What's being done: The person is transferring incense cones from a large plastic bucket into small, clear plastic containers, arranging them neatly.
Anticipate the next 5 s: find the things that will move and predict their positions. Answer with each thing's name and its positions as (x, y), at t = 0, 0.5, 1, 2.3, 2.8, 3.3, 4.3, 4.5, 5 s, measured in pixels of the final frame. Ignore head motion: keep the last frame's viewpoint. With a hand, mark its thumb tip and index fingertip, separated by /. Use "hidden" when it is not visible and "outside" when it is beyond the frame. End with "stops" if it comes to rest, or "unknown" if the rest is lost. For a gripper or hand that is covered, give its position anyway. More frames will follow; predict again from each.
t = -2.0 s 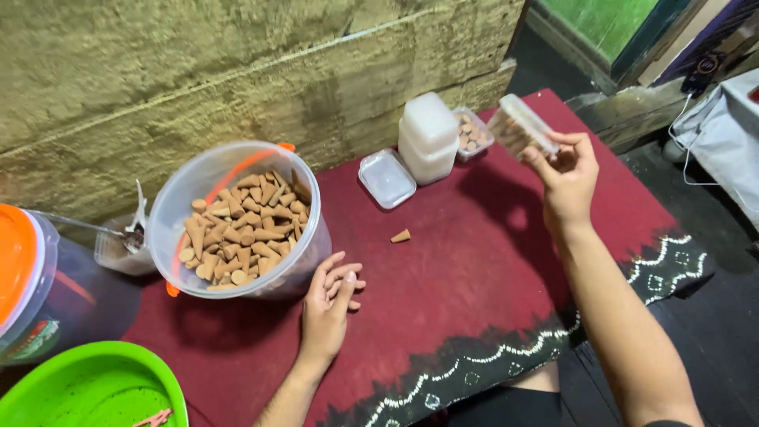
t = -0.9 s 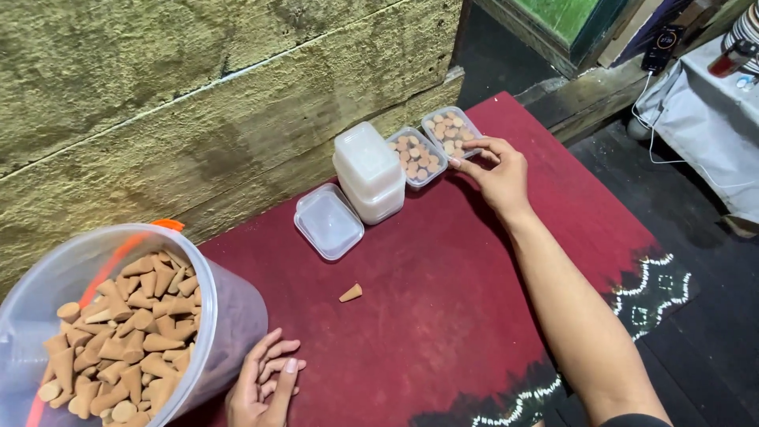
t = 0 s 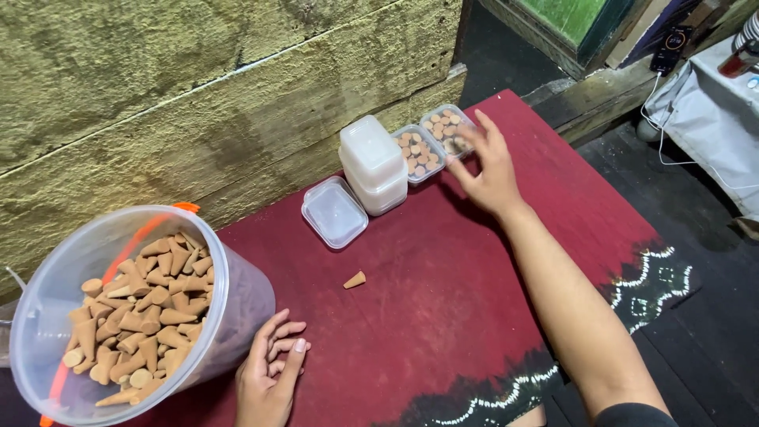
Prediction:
clear bucket of cones with orange handle: (133, 318) (133, 318) (133, 318) (153, 350) (181, 337) (99, 407) (93, 422) (103, 411) (136, 368)
left hand: (300, 347)/(286, 312) (304, 344)/(293, 314) (250, 425)/(258, 408) outside outside/(18, 355) outside outside outside outside/(36, 407)
right hand: (449, 159)/(454, 131) (427, 183)/(420, 155) (440, 183)/(423, 178) (231, 321)/(219, 259) (272, 316)/(258, 253) (220, 333)/(193, 264) (145, 353)/(137, 336) (146, 300)/(109, 293) (174, 300)/(174, 285)

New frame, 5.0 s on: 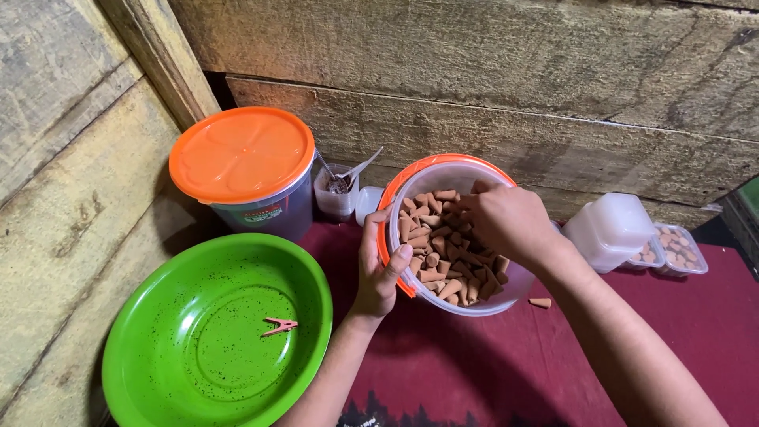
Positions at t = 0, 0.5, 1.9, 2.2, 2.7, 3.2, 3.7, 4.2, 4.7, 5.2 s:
clear bucket of cones with orange handle: (458, 237) (444, 228) (447, 219) (447, 219) (448, 219) (448, 216) stops
brown incense cone: (541, 302) (541, 302) (541, 302) (541, 302) (541, 302) (541, 302) (529, 293) (525, 279) stops
brown incense cone: hidden (531, 242) (516, 304) (516, 304) (516, 304) (516, 304) (516, 304) (516, 304) (520, 298) (514, 291)
brown incense cone: hidden hidden hidden (550, 289) (544, 295) (533, 280) stops
left hand: (409, 251)/(399, 220) (389, 231)/(382, 211) (388, 221)/(386, 195) (389, 220)/(388, 196) (390, 221)/(386, 196) stops
right hand: (471, 219)/(469, 211) (548, 247)/(553, 237) (563, 295)/(559, 286) (559, 302)/(556, 293) (552, 305)/(551, 299) (540, 288)/(536, 283) (540, 305)/(543, 297) (531, 285)/(530, 288) (526, 298)/(524, 284) (515, 294)/(517, 290)

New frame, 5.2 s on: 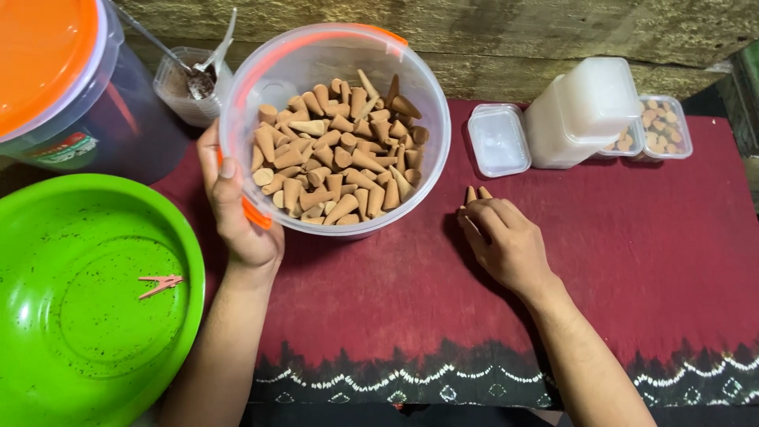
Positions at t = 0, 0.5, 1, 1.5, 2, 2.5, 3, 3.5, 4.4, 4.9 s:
clear bucket of cones with orange handle: (334, 133) (333, 134) (337, 142) (332, 191) (353, 202) (355, 190) (359, 180) (363, 179) (319, 203) (314, 205)
left hand: (231, 161)/(229, 106) (238, 158)/(233, 103) (246, 167)/(232, 117) (255, 238)/(230, 164) (285, 253)/(259, 174) (272, 242)/(245, 171) (279, 235)/(241, 164) (285, 237)/(245, 164) (257, 254)/(233, 179) (257, 253)/(232, 181)
right hand: (462, 217)/(464, 213) (466, 208)/(461, 207) (464, 238)/(458, 238) (354, 220)/(358, 189) (369, 218)/(366, 202) (559, 200)/(594, 197) (467, 222)/(471, 228) (473, 230)/(471, 230) (397, 226)/(369, 202) (341, 216)/(338, 202)

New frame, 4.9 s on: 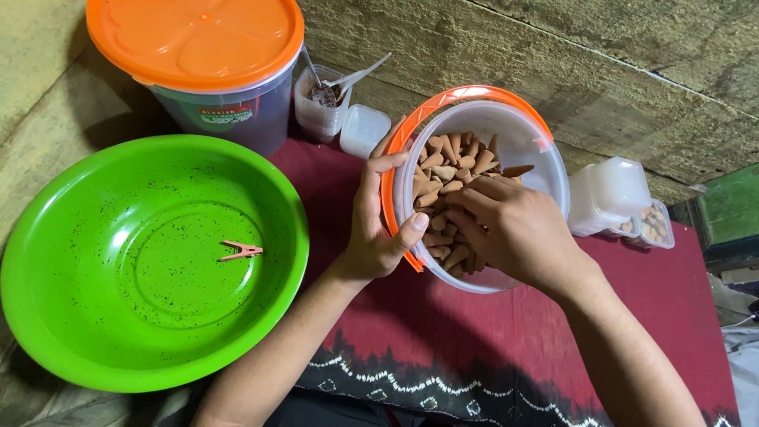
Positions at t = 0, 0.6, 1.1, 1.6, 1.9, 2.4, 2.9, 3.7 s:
clear bucket of cones with orange handle: (477, 192) (474, 178) (464, 166) (462, 164) (469, 168) (502, 205) (527, 238) (517, 249)
light brown incense cone: hidden (649, 198) (511, 234) (507, 232) (498, 231) hidden hidden hidden
left hand: (422, 218)/(407, 163) (414, 201)/(390, 148) (405, 183)/(389, 137) (421, 179)/(401, 147) (424, 187)/(405, 149) (445, 235)/(418, 167) (463, 278)/(453, 209) (490, 265)/(497, 256)
right hand: (453, 215)/(454, 203) (647, 211)/(660, 214) (511, 245)/(508, 247) (507, 240)/(508, 240) (504, 244)/(497, 239) (567, 301)/(566, 222) (566, 314)/(549, 236) (569, 319)/(553, 246)

